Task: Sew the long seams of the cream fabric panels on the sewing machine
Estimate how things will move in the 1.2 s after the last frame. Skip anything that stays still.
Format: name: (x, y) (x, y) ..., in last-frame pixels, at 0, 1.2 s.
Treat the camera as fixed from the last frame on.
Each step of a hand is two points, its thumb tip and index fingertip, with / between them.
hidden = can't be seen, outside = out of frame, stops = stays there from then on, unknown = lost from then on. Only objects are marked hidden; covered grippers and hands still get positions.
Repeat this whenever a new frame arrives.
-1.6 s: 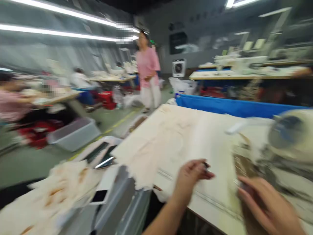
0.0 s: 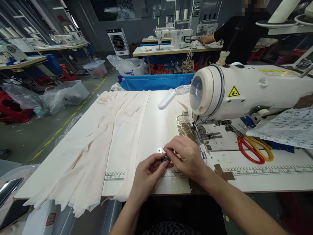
metal bobbin case: (166, 158) (158, 154)
left hand: (167, 160)/(167, 155) (159, 158)/(159, 152)
right hand: (167, 147)/(165, 153) (168, 157)/(167, 160)

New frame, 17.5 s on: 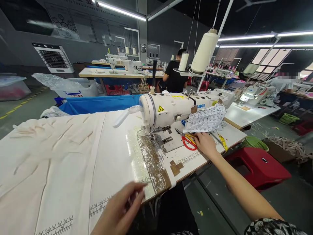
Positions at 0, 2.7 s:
left hand: (139, 195)/(145, 186) (88, 223)/(101, 195)
right hand: (195, 136)/(195, 135) (154, 231)/(138, 219)

